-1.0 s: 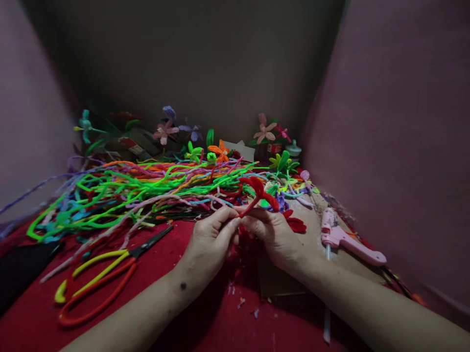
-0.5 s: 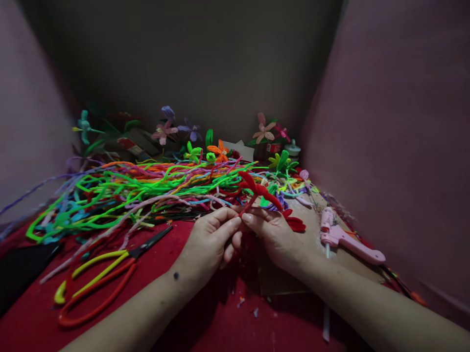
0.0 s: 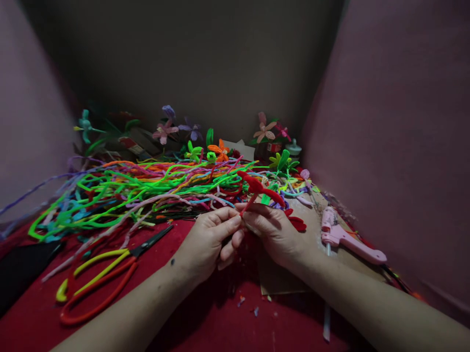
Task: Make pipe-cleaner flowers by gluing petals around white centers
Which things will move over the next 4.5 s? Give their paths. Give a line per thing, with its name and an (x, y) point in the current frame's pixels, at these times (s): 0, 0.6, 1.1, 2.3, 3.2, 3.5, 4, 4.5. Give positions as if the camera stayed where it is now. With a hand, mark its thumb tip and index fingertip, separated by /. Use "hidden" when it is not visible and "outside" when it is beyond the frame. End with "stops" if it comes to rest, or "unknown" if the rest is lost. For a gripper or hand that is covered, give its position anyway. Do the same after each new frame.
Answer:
red pipe-cleaner flower: (258, 190) (260, 192) (263, 201) (258, 187) (262, 193) (260, 190) stops
left hand: (244, 215)/(245, 222) (244, 217)/(246, 226) (239, 227)/(248, 221) (246, 223)/(253, 215) (242, 221)/(247, 223) (241, 217)/(242, 225) (244, 215)/(244, 225) (244, 216)/(249, 217)
right hand: (244, 216)/(237, 207) (246, 217)/(243, 208) (245, 218)/(241, 209) (247, 219)/(242, 210) (245, 218)/(244, 211) (245, 219)/(241, 212) (245, 217)/(240, 211) (247, 219)/(245, 212)

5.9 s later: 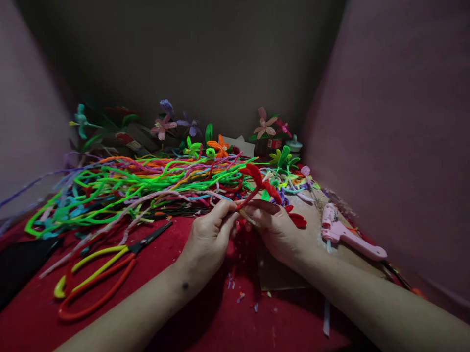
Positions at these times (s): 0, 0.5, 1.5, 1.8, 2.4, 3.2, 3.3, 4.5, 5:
yellow tape roll: hidden hidden hidden hidden hidden (249, 222) (250, 223) (244, 209) hidden
left hand: (241, 215)/(246, 218) (246, 215)/(245, 223) (244, 215)/(249, 223) (246, 216)/(246, 230) (246, 217)/(248, 226) (246, 215)/(245, 225) (246, 215)/(245, 225) (253, 221)/(252, 232) (246, 212)/(244, 222)

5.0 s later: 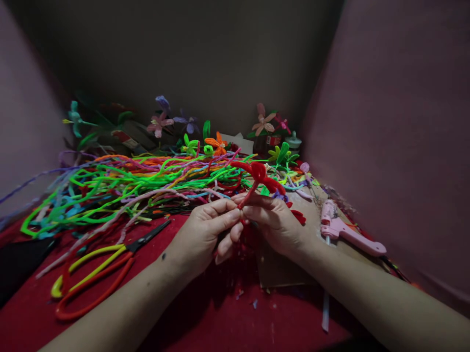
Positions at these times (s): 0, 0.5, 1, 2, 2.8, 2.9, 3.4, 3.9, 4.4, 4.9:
red pipe-cleaner flower: (258, 177) (260, 180) (263, 184) (265, 182) (357, 129) (355, 129) (329, 139) (284, 161) (268, 172) (265, 171)
green pipe-cleaner leaf: (265, 193) (265, 193) (265, 193) (265, 193) (265, 193) (265, 193) (260, 182) (241, 156) (248, 175) (252, 179)
yellow tape roll: hidden hidden hidden (238, 207) (301, 166) (301, 165) (293, 168) (265, 195) hidden hidden
left hand: (243, 210)/(242, 219) (244, 212)/(243, 222) (245, 215)/(243, 220) (245, 217)/(245, 230) (256, 206)/(258, 209) (258, 201)/(259, 205) (255, 192)/(249, 202) (235, 183)/(230, 192) (249, 197)/(244, 204) (252, 200)/(246, 205)
right hand: (244, 211)/(241, 204) (245, 213)/(244, 205) (244, 211)/(246, 204) (245, 219)/(241, 202) (320, 148)/(312, 150) (319, 149)/(310, 149) (302, 154)/(295, 155) (265, 185)/(256, 183) (251, 201)/(251, 194) (254, 204)/(258, 194)

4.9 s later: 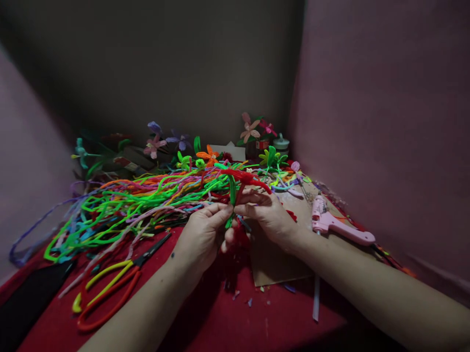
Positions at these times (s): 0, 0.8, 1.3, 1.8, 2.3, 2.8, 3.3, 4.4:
red pipe-cleaner flower: (245, 180) (249, 181) (249, 180) (257, 189) (250, 195) (251, 181) (249, 178) (251, 185)
green pipe-cleaner leaf: (233, 189) (235, 186) (236, 183) (241, 185) (237, 207) (246, 196) (255, 190) (263, 196)
left hand: (237, 207)/(233, 212) (237, 216)/(238, 215) (237, 213)/(234, 216) (236, 221)/(229, 228) (235, 225)/(230, 234) (236, 219)/(233, 211) (235, 216)/(233, 225) (232, 218)/(235, 219)
right hand: (236, 211)/(241, 201) (235, 207)/(234, 202) (238, 210)/(231, 202) (230, 218)/(223, 206) (232, 222)/(228, 216) (234, 209)/(233, 199) (236, 213)/(226, 200) (234, 206)/(233, 206)

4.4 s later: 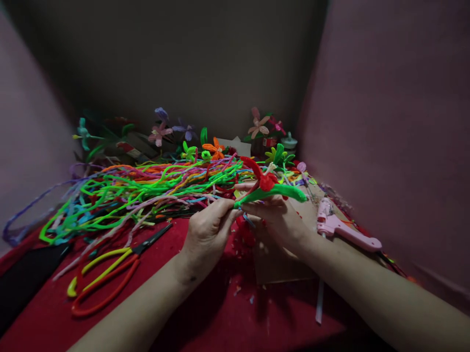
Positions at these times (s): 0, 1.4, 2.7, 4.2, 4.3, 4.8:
red pipe-cleaner flower: (263, 180) (268, 182) (257, 173) (251, 165) (250, 166) (262, 172)
green pipe-cleaner leaf: (275, 192) (253, 175) (247, 182) (265, 172) (266, 173) (251, 176)
left hand: (239, 212)/(242, 213) (243, 209)/(239, 225) (244, 209)/(244, 220) (243, 208)/(246, 216) (244, 210)/(246, 219) (246, 207)/(247, 221)
right hand: (245, 199)/(243, 199) (241, 205)/(233, 190) (243, 203)/(235, 195) (243, 205)/(234, 197) (244, 206)/(235, 198) (243, 205)/(237, 200)

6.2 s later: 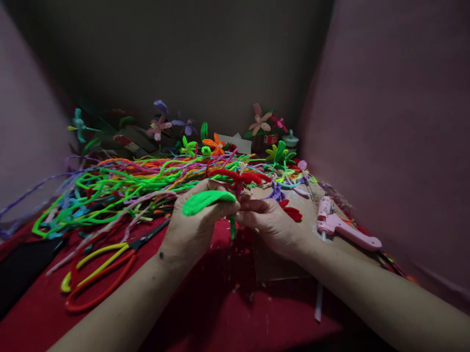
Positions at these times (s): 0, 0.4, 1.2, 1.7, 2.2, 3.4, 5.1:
red pipe-cleaner flower: (241, 179) (248, 176) (265, 173) (266, 168) (269, 169) (264, 172) (264, 172)
green pipe-cleaner leaf: (208, 199) (230, 179) (250, 166) (249, 173) (257, 176) (255, 183) (270, 189)
left hand: (244, 200)/(231, 200) (233, 192)/(229, 187) (238, 207)/(236, 218) (245, 204)/(238, 222) (247, 209)/(244, 224) (242, 207)/(244, 217) (230, 213)/(239, 213)
right hand: (235, 220)/(235, 212) (237, 213)/(238, 204) (243, 199)/(239, 198) (245, 201)/(246, 198) (250, 208)/(242, 198) (246, 201)/(241, 194) (245, 200)/(238, 193)

